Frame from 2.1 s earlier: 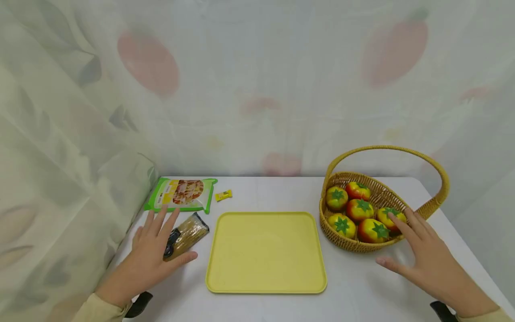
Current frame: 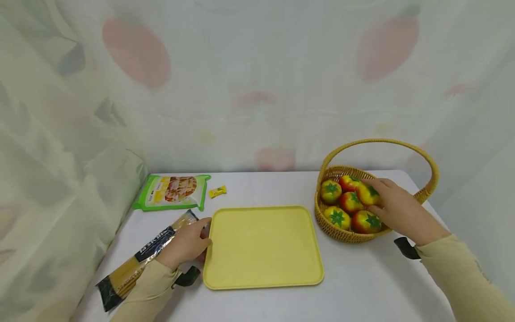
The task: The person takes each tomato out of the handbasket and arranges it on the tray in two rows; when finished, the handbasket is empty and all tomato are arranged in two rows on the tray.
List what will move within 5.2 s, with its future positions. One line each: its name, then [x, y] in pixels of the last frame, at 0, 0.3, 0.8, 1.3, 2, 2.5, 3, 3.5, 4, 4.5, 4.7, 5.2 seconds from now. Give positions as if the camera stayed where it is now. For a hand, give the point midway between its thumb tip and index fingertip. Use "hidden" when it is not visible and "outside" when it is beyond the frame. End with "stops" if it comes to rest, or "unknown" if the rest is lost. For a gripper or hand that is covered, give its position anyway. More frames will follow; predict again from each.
yellow-red tomato: [369, 193] [334, 198] [260, 216] [238, 224] [234, 224] stops
right hand: [361, 194] [326, 200] [249, 218] [226, 226] [222, 226] [221, 224] [240, 216] [313, 217] [360, 217] [357, 222] [357, 221] [358, 218]

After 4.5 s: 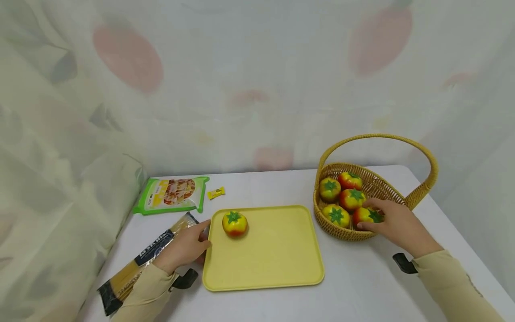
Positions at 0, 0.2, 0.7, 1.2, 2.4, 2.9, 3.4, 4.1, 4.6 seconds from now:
yellow-red tomato: [368, 218] [368, 218] [370, 215] [345, 202] [263, 222] stops
right hand: [355, 217] [355, 217] [356, 213] [330, 202] [250, 222] [250, 222] [249, 222] [250, 222] [273, 212]

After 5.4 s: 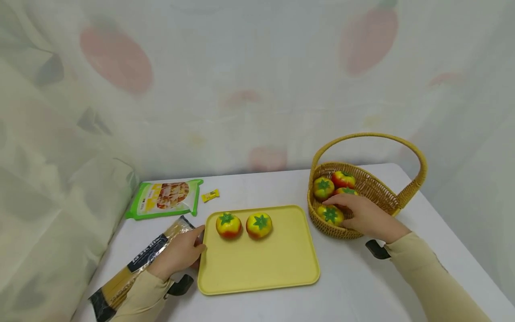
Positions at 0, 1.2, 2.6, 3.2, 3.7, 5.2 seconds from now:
yellow-red tomato: [331, 216] [332, 200] [288, 221] stops
right hand: [328, 215] [325, 200] [281, 219] [281, 219] [280, 220] [341, 197]

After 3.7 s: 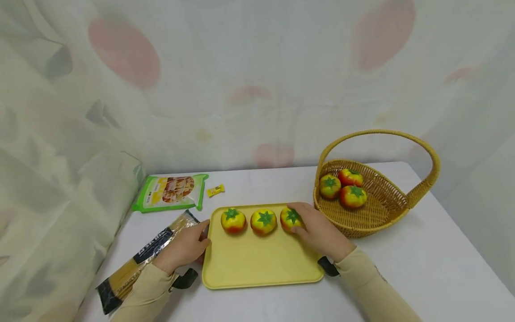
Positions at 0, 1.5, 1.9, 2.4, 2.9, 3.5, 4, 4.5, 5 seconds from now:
yellow-red tomato: [352, 197] [352, 197] [353, 196] [353, 197] [356, 198] [312, 206] [251, 235] [230, 253] [227, 259]
right hand: [285, 217] [348, 195] [347, 194] [346, 195] [349, 196] [304, 204] [242, 236] [220, 253] [217, 260]

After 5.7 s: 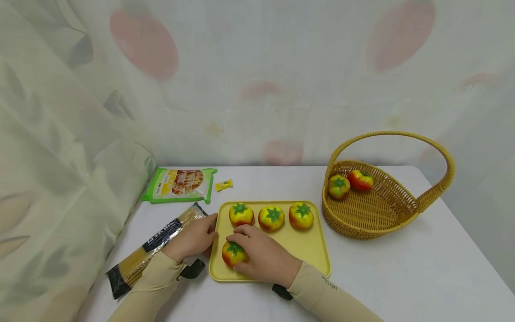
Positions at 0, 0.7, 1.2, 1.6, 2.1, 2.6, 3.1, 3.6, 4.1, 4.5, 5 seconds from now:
yellow-red tomato: [360, 181] [360, 181] [360, 181] [360, 181] [359, 181] [358, 181] [365, 178] [326, 203] [284, 234] [273, 248] [271, 253]
right hand: [224, 255] [280, 225] [355, 178] [359, 173] [360, 178] [356, 180] [360, 175] [322, 201] [278, 232] [266, 245] [264, 251]

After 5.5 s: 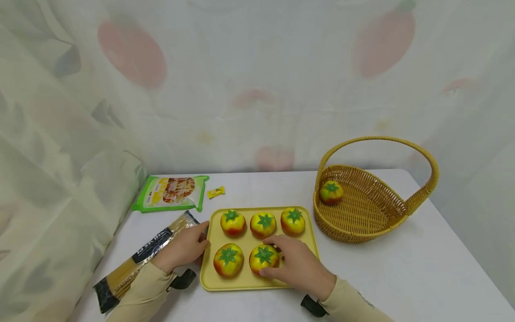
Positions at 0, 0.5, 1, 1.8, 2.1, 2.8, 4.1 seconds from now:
right hand: [255, 259] [256, 258] [266, 244] [332, 192] [333, 191] [325, 185] [331, 187]

